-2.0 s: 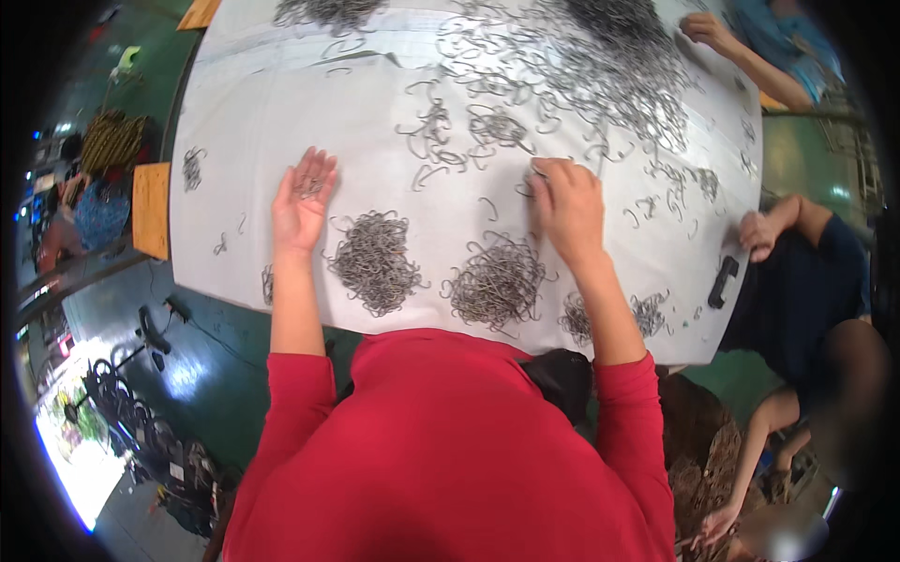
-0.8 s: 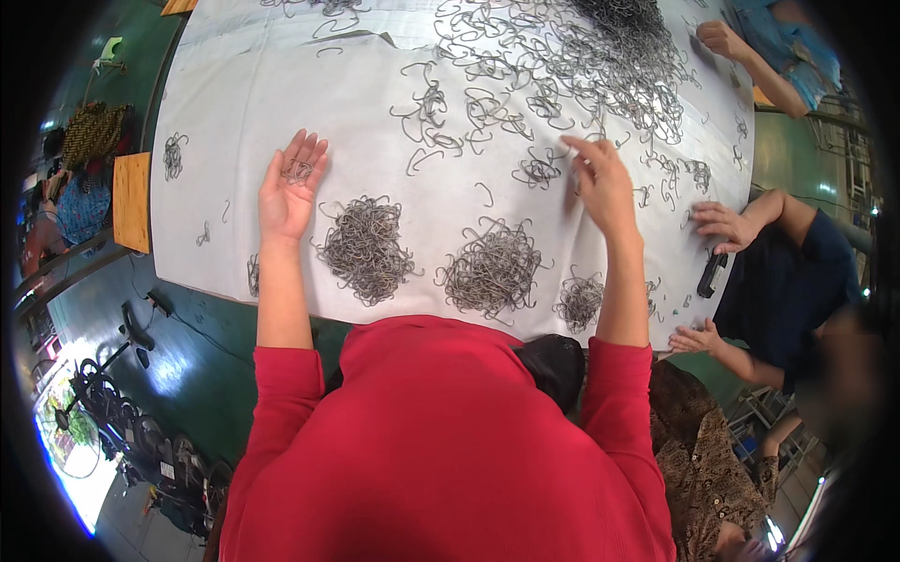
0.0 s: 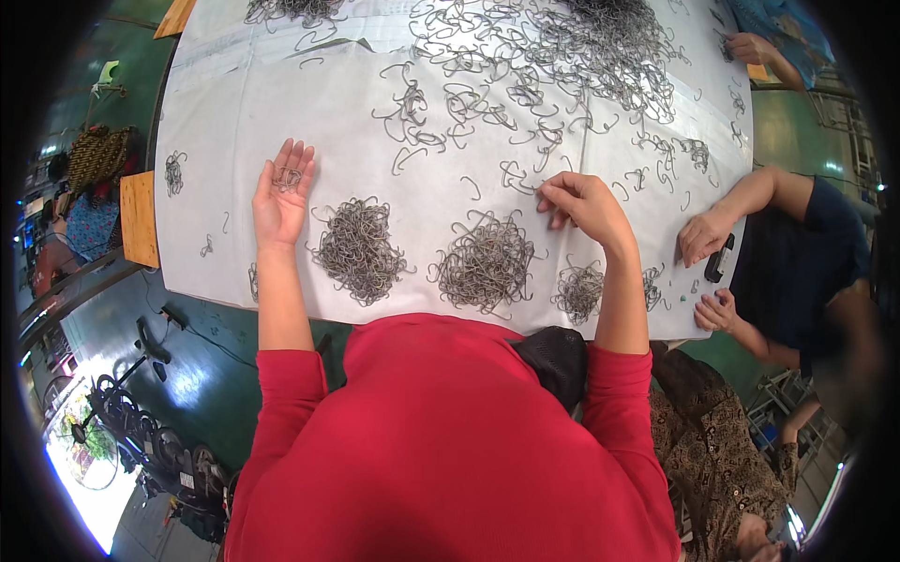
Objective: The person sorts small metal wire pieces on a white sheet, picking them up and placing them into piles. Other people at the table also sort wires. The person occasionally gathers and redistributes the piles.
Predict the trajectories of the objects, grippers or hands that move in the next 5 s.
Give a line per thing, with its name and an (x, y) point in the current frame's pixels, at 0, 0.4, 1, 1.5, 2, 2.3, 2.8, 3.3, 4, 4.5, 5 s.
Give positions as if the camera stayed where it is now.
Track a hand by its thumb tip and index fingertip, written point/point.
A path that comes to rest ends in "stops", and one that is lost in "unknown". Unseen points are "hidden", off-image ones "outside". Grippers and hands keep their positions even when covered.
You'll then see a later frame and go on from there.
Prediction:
small handful of wire hooks: hidden hidden (289, 180) (291, 180) (293, 184) (291, 185) (369, 137) (402, 138) (341, 146) stops
loose cluster of wire hooks: (475, 108) (475, 108) (475, 108) (477, 91) (474, 58) (448, 53) (422, 38) (422, 38) (428, 61) (429, 67) (435, 87)
right hand: (549, 188)/(546, 195) (552, 122)/(547, 115) (540, 116)/(540, 97) (467, 102)/(471, 72) (457, 59)/(484, 29) (443, 67)/(448, 47) (491, 44)/(498, 45) (445, 90)/(452, 91) (398, 72)/(414, 32) (429, 49)/(435, 31) (473, 61)/(465, 45)

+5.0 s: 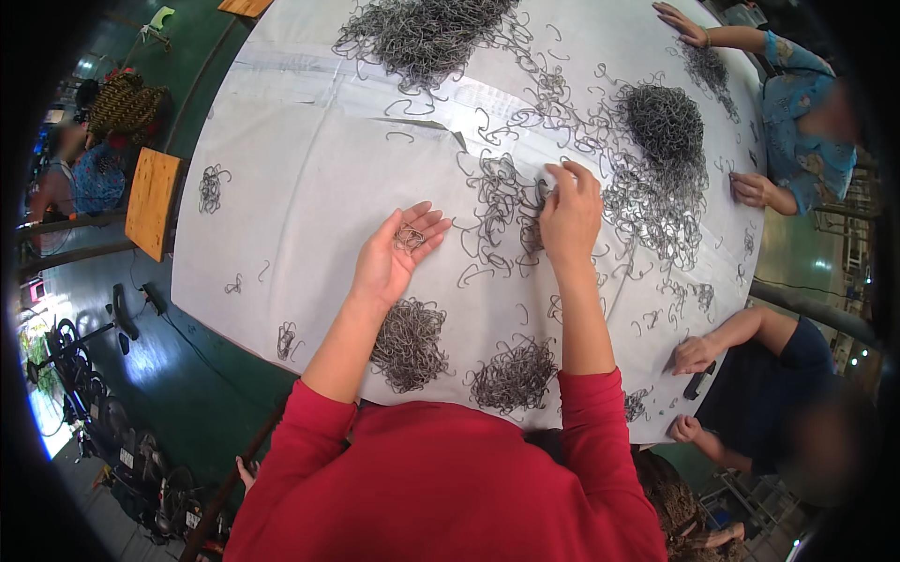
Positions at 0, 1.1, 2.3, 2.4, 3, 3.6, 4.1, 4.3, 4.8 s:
loose cluster of wire hooks: (509, 204) (505, 207) (516, 180) (518, 180) (520, 193) (525, 199) (513, 197) (513, 197) (522, 200)
right hand: (550, 189)/(548, 171) (517, 192)/(514, 181) (524, 123)/(557, 98) (528, 123)/(563, 99) (555, 177)/(593, 158) (503, 213)/(532, 178) (585, 218)/(617, 197) (562, 239)/(592, 209) (522, 239)/(542, 200)

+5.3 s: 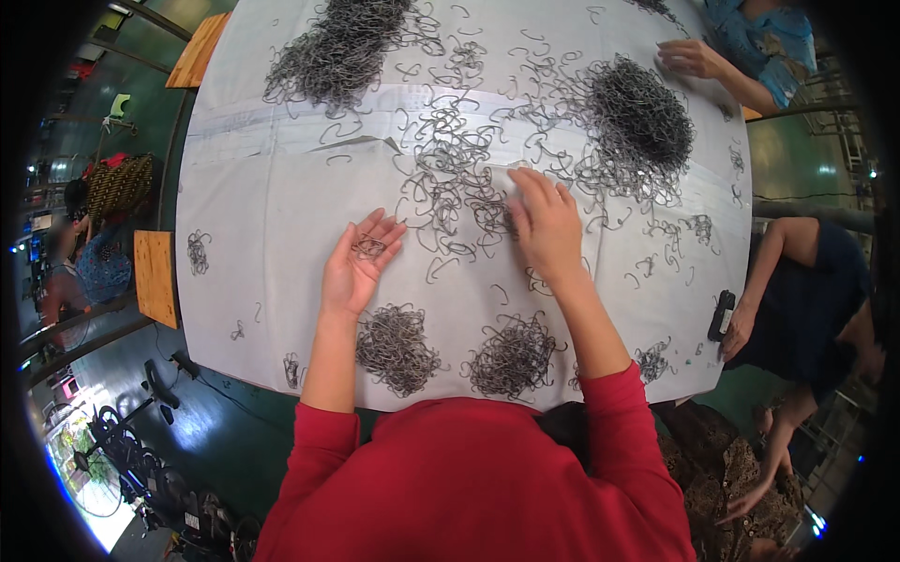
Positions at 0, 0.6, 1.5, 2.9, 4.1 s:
small handful of wire hooks: (368, 247) (425, 248) (348, 245) stops
loose cluster of wire hooks: (457, 185) (457, 185) (480, 161) (462, 175) (471, 178)
left hand: (350, 224)/(381, 214) (409, 219)/(442, 214) (328, 226)/(350, 213) (336, 224)/(361, 212) (332, 221)/(358, 207)
right hand: (512, 199)/(518, 173) (533, 182)/(537, 176) (463, 133)/(476, 96) (523, 190)/(560, 154) (506, 233)/(518, 195)

